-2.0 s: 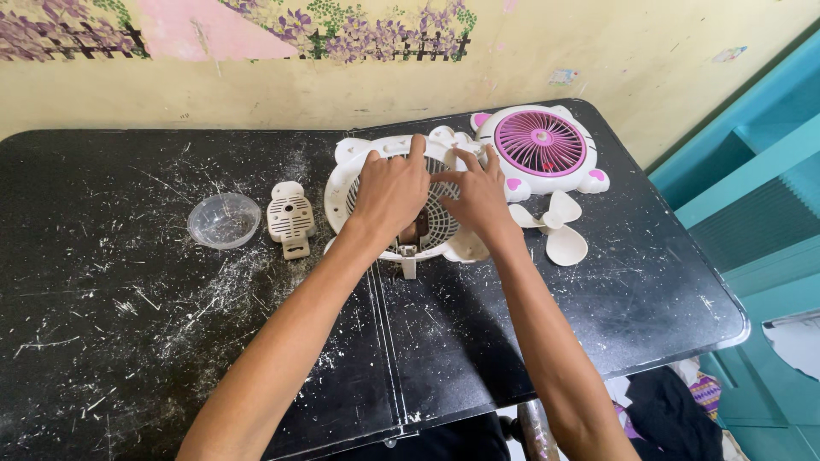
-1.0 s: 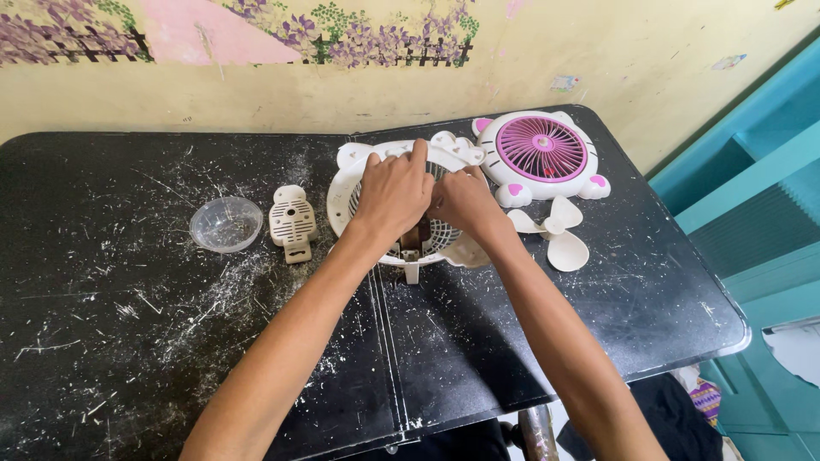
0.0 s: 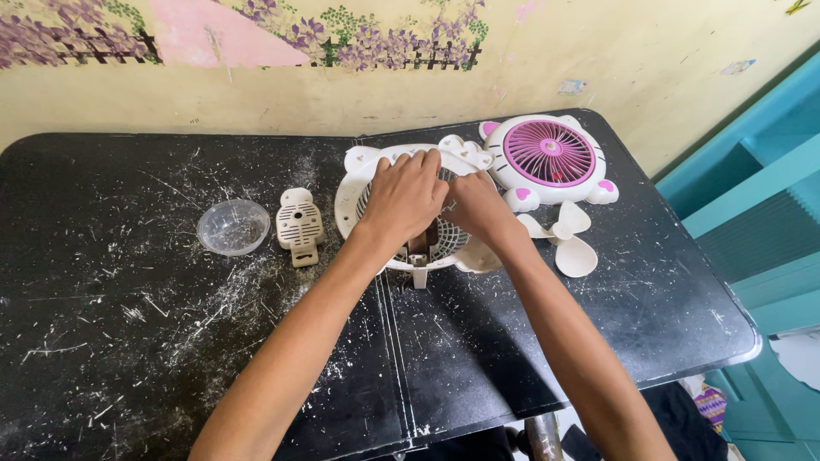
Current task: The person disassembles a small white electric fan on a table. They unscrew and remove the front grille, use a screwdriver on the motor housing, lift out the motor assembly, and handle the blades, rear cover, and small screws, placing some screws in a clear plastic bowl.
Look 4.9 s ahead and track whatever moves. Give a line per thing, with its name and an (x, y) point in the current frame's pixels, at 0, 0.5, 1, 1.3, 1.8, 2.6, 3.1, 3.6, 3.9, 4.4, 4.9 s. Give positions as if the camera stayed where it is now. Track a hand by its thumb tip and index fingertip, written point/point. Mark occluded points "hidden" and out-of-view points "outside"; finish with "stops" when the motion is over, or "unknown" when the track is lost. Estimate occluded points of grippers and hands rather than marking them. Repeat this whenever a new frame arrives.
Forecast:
left hand: (442, 176)/(435, 161) (443, 175)/(436, 156) (439, 177)/(435, 161) (443, 177)/(434, 167) (445, 175)/(431, 161) (441, 177)/(443, 170) (442, 182)/(448, 169) (442, 174)/(414, 167) (441, 182)/(423, 163) (440, 183)/(420, 169) (441, 188)/(440, 170)
right hand: (445, 216)/(449, 201) (448, 215)/(440, 203) (451, 212)/(445, 207) (440, 221)/(442, 204) (433, 216)/(444, 211) (436, 223)/(439, 214) (434, 222)/(440, 211) (434, 226)/(435, 216) (431, 218)/(435, 206) (435, 220)/(431, 205) (428, 212)/(430, 197)

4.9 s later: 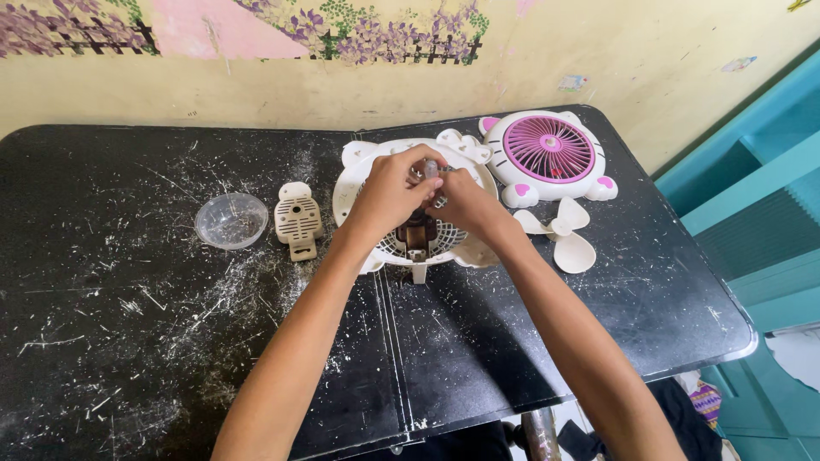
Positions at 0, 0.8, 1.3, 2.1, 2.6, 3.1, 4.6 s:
clear and yellow screwdriver: (430, 173) (421, 174) (428, 169) (306, 121) (124, 163) (175, 199) (391, 184)
small screw: hidden hidden hidden (354, 151) (203, 169) hidden hidden
left hand: (440, 183)/(439, 165) (445, 176)/(408, 169) (443, 172)/(420, 165) (312, 112)/(286, 91) (128, 154)/(83, 141) (178, 189)/(143, 177) (401, 190)/(388, 174)
right hand: (426, 207)/(428, 192) (430, 217)/(436, 192) (432, 210)/(427, 185) (366, 159)/(360, 131) (220, 174)/(207, 152) (252, 218)/(234, 201) (442, 214)/(440, 198)

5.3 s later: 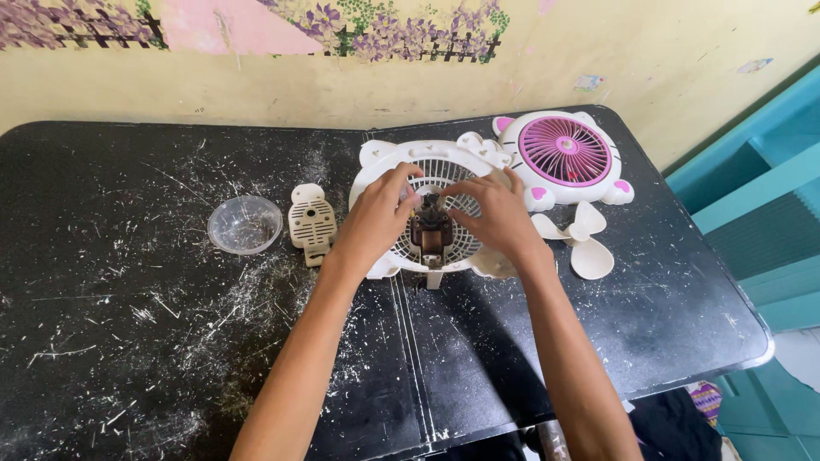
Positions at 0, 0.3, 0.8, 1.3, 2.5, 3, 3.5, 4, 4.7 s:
clear and yellow screwdriver: (409, 196) (405, 189) (414, 186) (418, 190) (399, 186) (396, 182) (373, 179) (298, 187) (242, 214)
small screw: hidden hidden hidden hidden hidden hidden (413, 176) (322, 170) hidden
left hand: (418, 198)/(416, 172) (412, 186)/(399, 184) (417, 188)/(417, 183) (432, 192)/(409, 188) (408, 181)/(400, 173) (399, 177)/(408, 158) (370, 179)/(369, 163) (301, 191)/(305, 178) (244, 222)/(244, 201)
right hand: (449, 215)/(445, 196) (435, 232)/(426, 218) (419, 232)/(425, 214) (420, 225)/(421, 204) (421, 230)/(420, 220) (417, 218)/(414, 199) (422, 180)/(418, 156) (333, 176)/(330, 145) (287, 221)/(274, 209)

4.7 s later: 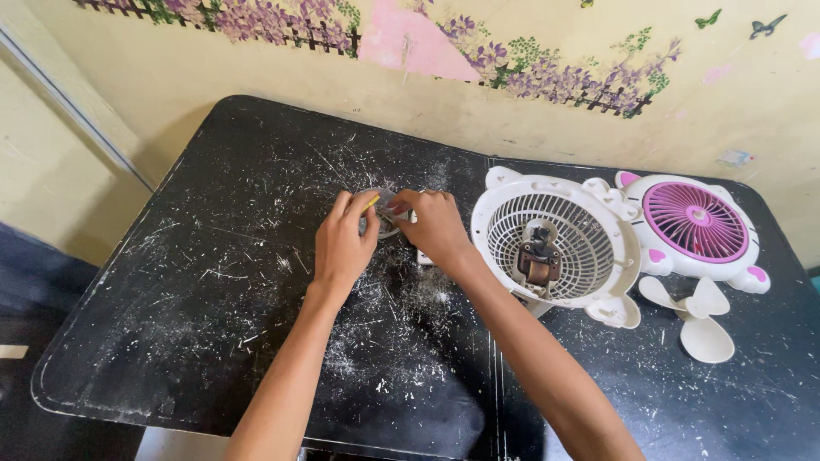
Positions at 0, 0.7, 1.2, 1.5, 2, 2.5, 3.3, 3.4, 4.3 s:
clear and yellow screwdriver: (370, 204) (520, 212) (530, 224) (534, 227) (536, 227) (534, 227) (544, 232) stops
white fan rear housing with motor: (553, 245) (553, 245) (537, 243) (533, 243) (528, 242) (525, 242) (518, 242) (519, 243) (530, 243)
left hand: (370, 210)/(375, 193) (527, 218)/(527, 199) (535, 229)/(529, 222) (541, 232)/(535, 222) (543, 236)/(535, 228) (540, 234)/(533, 226) (558, 242)/(542, 225) (559, 242)/(538, 228) (557, 249)/(554, 241)
right hand: (401, 219)/(393, 206) (558, 227)/(565, 206) (560, 249)/(566, 219) (559, 272)/(568, 228) (550, 274)/(566, 226) (547, 277)/(564, 228) (551, 282)/(559, 228) (552, 270)/(559, 223) (562, 232)/(563, 215)

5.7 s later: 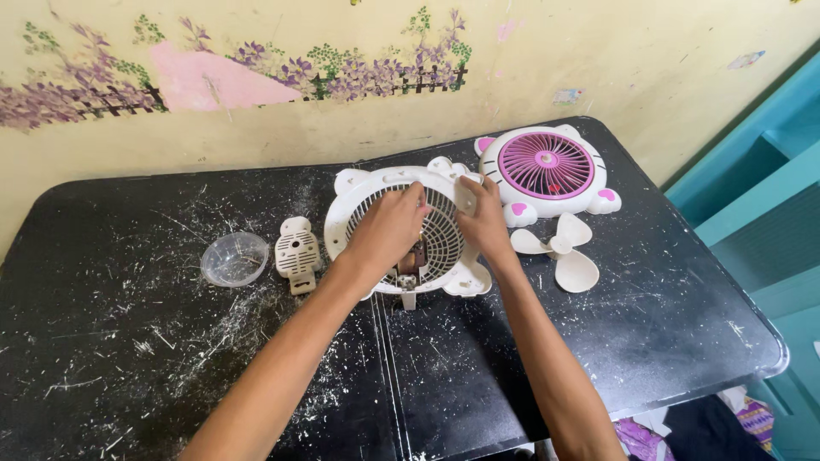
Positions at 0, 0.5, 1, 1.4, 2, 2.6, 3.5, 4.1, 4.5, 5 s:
clear and yellow screwdriver: (422, 228) hidden hidden hidden hidden (417, 234) (423, 219) (427, 209) (427, 209) hidden
left hand: (428, 209)/(419, 203) (426, 220)/(412, 214) (417, 223)/(416, 211) (422, 213)/(421, 184) (412, 210)/(408, 188) (417, 198)/(403, 206) (425, 204)/(419, 204) (419, 203)/(411, 204) (429, 203)/(421, 198) (424, 208)/(422, 204)
right hand: (456, 211)/(461, 172) (459, 211)/(461, 174) (462, 214)/(459, 178) (463, 215)/(460, 178) (462, 216)/(458, 181) (464, 216)/(459, 183) (456, 214)/(458, 187) (444, 221)/(432, 211) stops

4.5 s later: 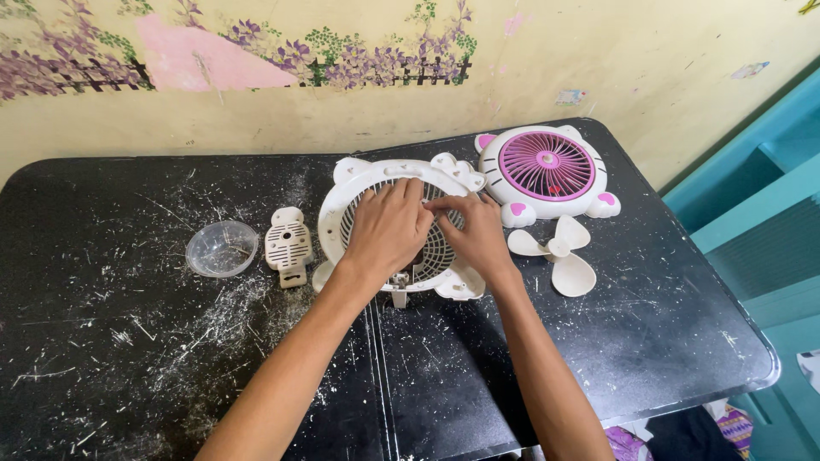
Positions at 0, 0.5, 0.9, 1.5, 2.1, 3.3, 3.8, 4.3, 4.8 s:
left hand: (426, 199)/(418, 194) (421, 204)/(419, 199) (425, 202)/(419, 200) (420, 201)/(415, 196) (417, 202)/(407, 198) (425, 202)/(415, 190) (420, 201)/(409, 207) (419, 196)/(405, 175) (419, 204)/(411, 197)

